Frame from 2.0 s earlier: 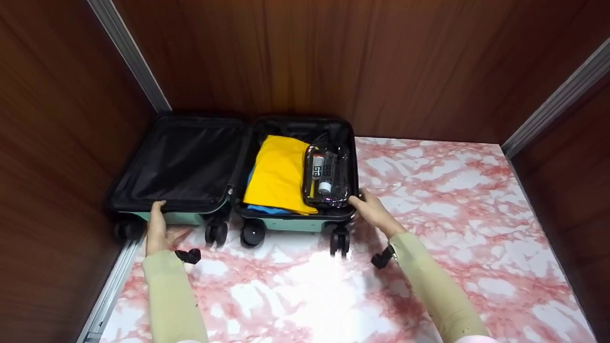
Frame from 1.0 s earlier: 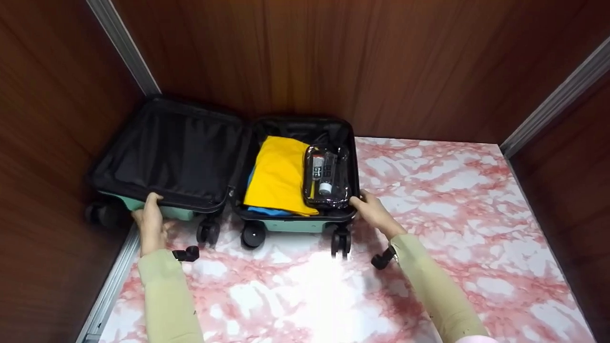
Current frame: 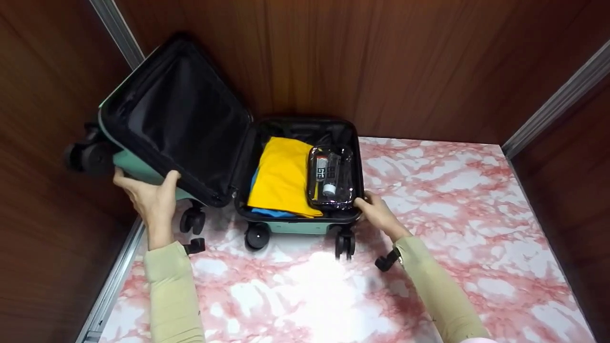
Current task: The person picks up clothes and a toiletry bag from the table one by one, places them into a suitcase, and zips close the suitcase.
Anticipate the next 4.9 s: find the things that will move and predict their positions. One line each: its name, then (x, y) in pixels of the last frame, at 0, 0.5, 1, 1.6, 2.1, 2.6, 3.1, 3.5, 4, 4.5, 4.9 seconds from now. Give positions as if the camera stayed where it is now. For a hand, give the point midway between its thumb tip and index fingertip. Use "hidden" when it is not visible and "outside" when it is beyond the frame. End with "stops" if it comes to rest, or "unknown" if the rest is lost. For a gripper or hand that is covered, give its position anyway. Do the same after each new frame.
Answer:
mint green hard-shell suitcase: (243, 160) (248, 154) (262, 148) (281, 148) (290, 148) (297, 154) (301, 159) stops
left hand: (150, 165) (171, 154) (205, 150) (247, 147) (286, 156) (307, 173) (317, 183) (315, 194) (323, 201) (316, 192) (286, 171)

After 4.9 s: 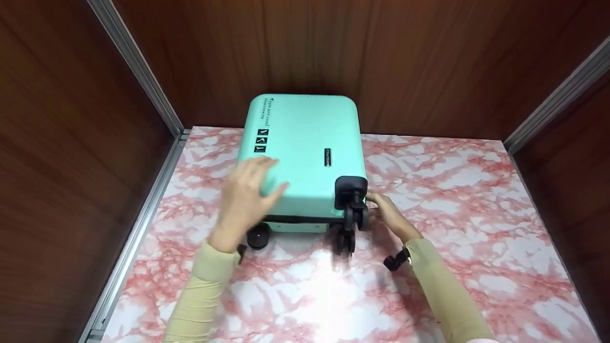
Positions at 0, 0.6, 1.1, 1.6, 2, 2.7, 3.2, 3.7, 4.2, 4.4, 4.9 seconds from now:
mint green hard-shell suitcase: (300, 161) (300, 161) (300, 161) (301, 161) (304, 160) (337, 160) stops
left hand: (287, 169) (222, 166) (243, 190) (239, 195) (244, 192) (274, 186) (268, 192) (278, 204) (275, 210) stops
right hand: (367, 190) (371, 175) (362, 179) (360, 179) (360, 182) (394, 185) stops

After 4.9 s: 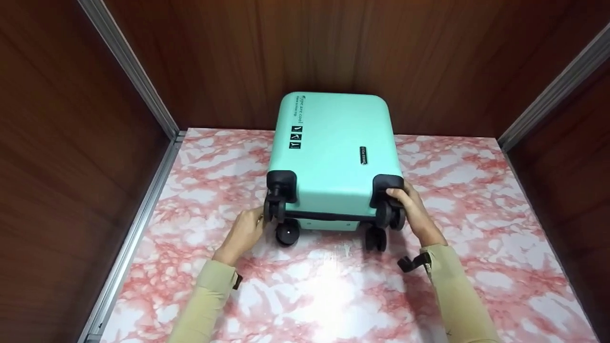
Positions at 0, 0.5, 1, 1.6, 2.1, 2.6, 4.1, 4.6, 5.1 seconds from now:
left hand: (274, 214) (280, 204) (278, 210) (320, 217) (326, 218) (332, 219) (334, 223) (287, 167) (297, 167)
right hand: (392, 182) (394, 174) (396, 169) (397, 169) (396, 169) (398, 169) (415, 190) (384, 218) (334, 214)

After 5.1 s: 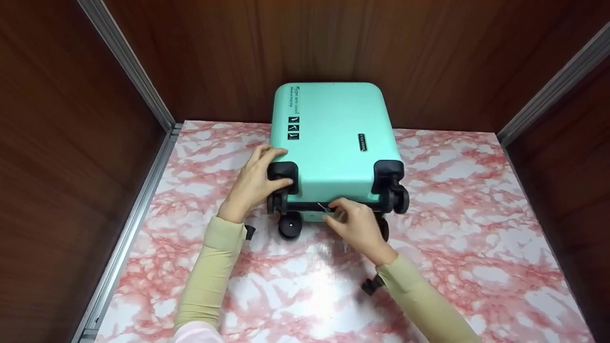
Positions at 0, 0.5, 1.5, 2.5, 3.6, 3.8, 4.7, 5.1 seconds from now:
mint green hard-shell suitcase: (335, 151) (335, 151) (336, 149) (331, 149) (331, 151) (331, 151) (349, 161) (350, 157)
left hand: (295, 162) (285, 158) (282, 165) (274, 163) (273, 161) (273, 162) (280, 144) (283, 140)
right hand: (331, 209) (335, 207) (335, 212) (374, 216) (402, 174) (398, 167) (392, 211) (398, 190)

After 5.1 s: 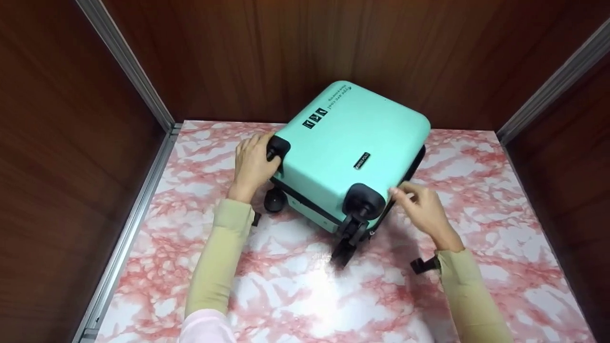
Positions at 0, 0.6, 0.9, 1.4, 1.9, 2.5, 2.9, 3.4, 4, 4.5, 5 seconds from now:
mint green hard-shell suitcase: (349, 156) (349, 157) (350, 158) (346, 158) (348, 155) (359, 157) stops
left hand: (281, 140) (319, 189) (316, 185) (310, 180) (297, 161) (297, 137) (300, 131) (300, 138) (304, 172) (312, 182) (313, 184)
right hand: (397, 190) (431, 127) (428, 118) (425, 124) (427, 138) (437, 156) (439, 168) (439, 172) (406, 188) (318, 222) (301, 217)

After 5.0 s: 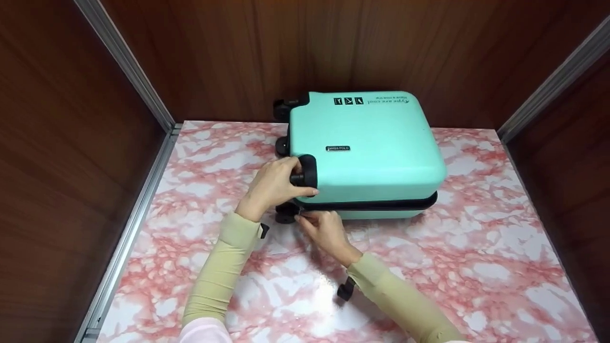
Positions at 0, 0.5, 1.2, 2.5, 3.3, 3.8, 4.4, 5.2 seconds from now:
left hand: (314, 180) (313, 180) (319, 176) (317, 179) (345, 173) (344, 173) (342, 173) (349, 172)
right hand: (302, 214) (303, 216) (312, 217) (391, 215) (390, 215) (418, 216) (447, 210) (450, 187)

